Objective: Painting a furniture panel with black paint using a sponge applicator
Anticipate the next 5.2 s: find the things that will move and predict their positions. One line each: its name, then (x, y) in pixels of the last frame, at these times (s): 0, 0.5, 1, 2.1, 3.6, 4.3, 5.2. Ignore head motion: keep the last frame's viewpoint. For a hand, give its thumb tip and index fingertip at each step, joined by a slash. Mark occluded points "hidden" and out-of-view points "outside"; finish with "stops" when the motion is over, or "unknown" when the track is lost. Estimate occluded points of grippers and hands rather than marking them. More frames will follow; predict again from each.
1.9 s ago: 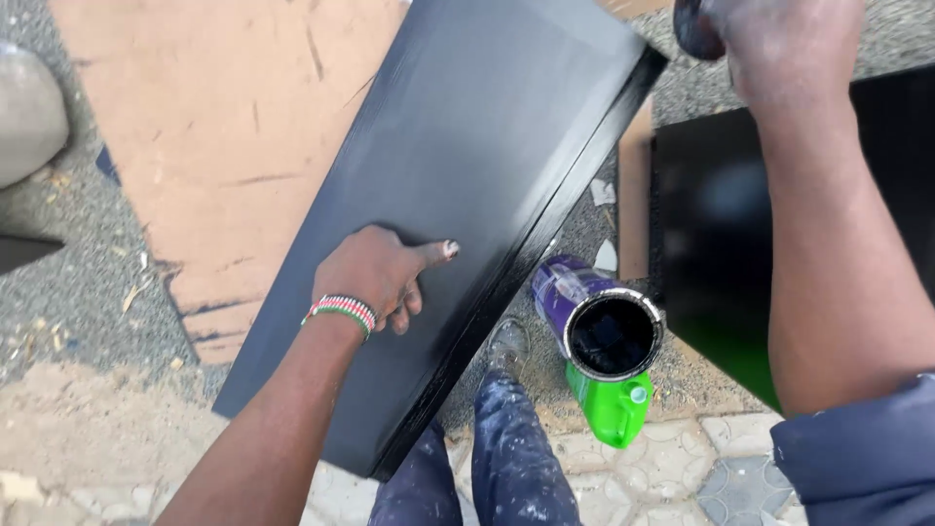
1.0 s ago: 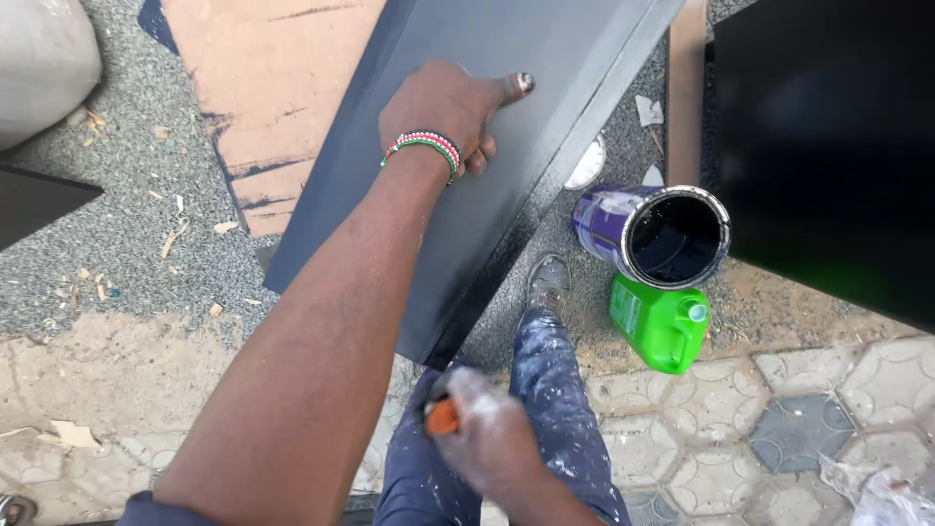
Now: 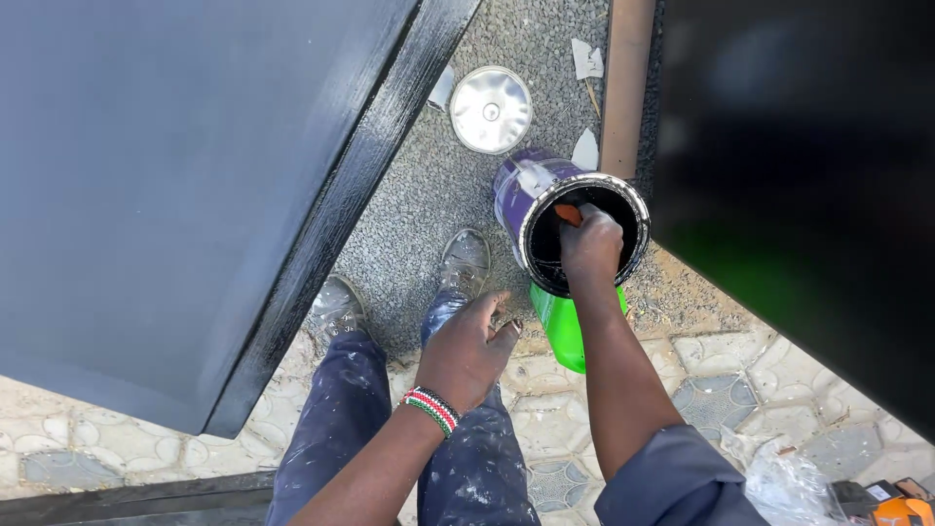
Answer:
long black furniture panel: (190, 131) (190, 131) (190, 131) (190, 131) outside outside outside
black sponge applicator with orange cloth: (571, 216) (574, 229) (572, 250) (576, 213) (498, 263) (95, 457) (178, 224)
left hand: (511, 328)/(505, 296) (506, 270)/(501, 259) (496, 252)/(510, 251) (497, 267)/(509, 259) outside outside outside
right hand: (569, 223)/(573, 213) (574, 233)/(575, 226) (577, 246)/(577, 249) (573, 217)/(576, 207) (533, 245)/(507, 204) (39, 460)/(130, 397) (153, 202)/(158, 166)

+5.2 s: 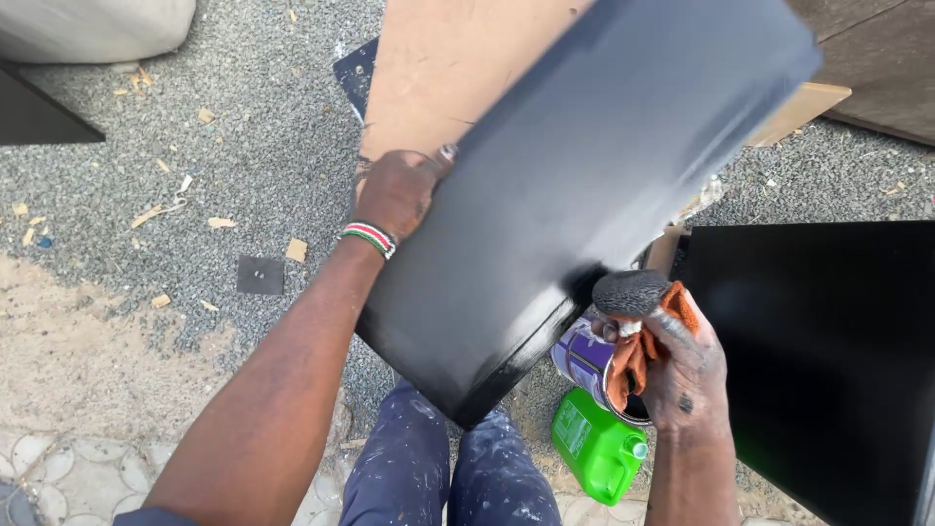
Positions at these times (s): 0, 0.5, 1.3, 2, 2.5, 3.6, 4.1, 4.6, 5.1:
long black furniture panel: (584, 197) (543, 182) (601, 160) (591, 163) (585, 164) (582, 139) stops
black sponge applicator with orange cloth: (637, 313) (628, 306) (646, 304) (661, 317) (683, 221) (770, 43) (792, 28) (814, 13) (497, 307)
tan fiberboard sheet: (460, 73) (457, 44) (498, 43) (494, 70) (512, 39) stops
left hand: (454, 148)/(442, 191) (436, 123)/(395, 165) (497, 119)/(459, 135) (470, 123)/(434, 158) (593, 99)/(564, 156) (610, 60)/(597, 113) (617, 47)/(609, 85) (609, 63)/(585, 111) (613, 55)/(602, 107)
right hand: (631, 303)/(638, 292) (646, 292)/(639, 268) (685, 283)/(646, 272) (697, 312)/(666, 286) (708, 206)/(699, 193) (770, 37)/(791, 33) (444, 394)/(437, 394) (814, 19)/(823, 20) (503, 306)/(502, 300)

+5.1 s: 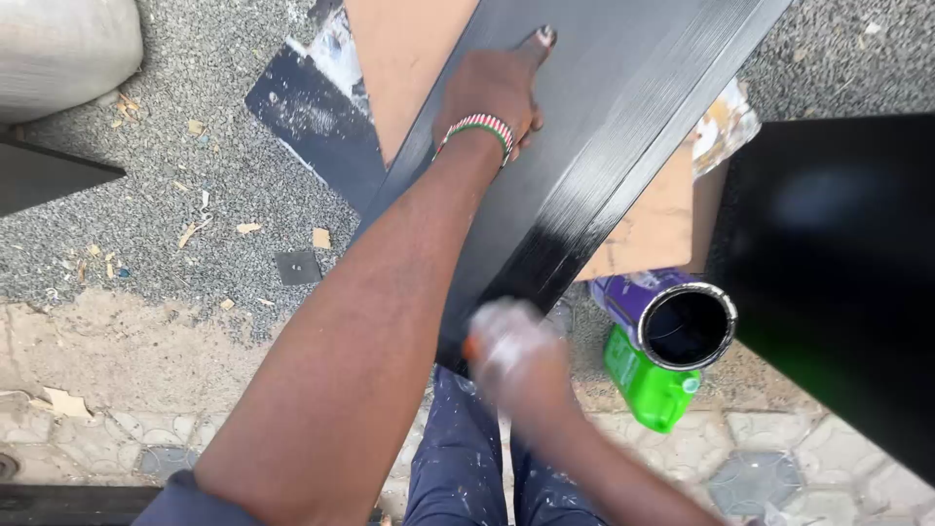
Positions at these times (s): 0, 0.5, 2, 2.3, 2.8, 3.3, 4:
black sponge applicator with orange cloth: (476, 339) (675, 406) (493, 175) (500, 124) (471, 126) (451, 124) (329, 197)
gray sandpaper sheet: hidden hidden (789, 115) outside (569, 50) outside (446, 247)
left hand: (547, 31)/(549, 98) (620, 443)/(630, 450) (517, 196)/(522, 164) (507, 143)/(523, 120) (479, 129)/(514, 127) (444, 118)/(498, 124) (341, 214)/(388, 195)
right hand: (482, 338)/(481, 328) (660, 395)/(705, 399) (790, 136)/(811, 112) outside (593, 85)/(568, 71) outside (481, 240)/(473, 205)

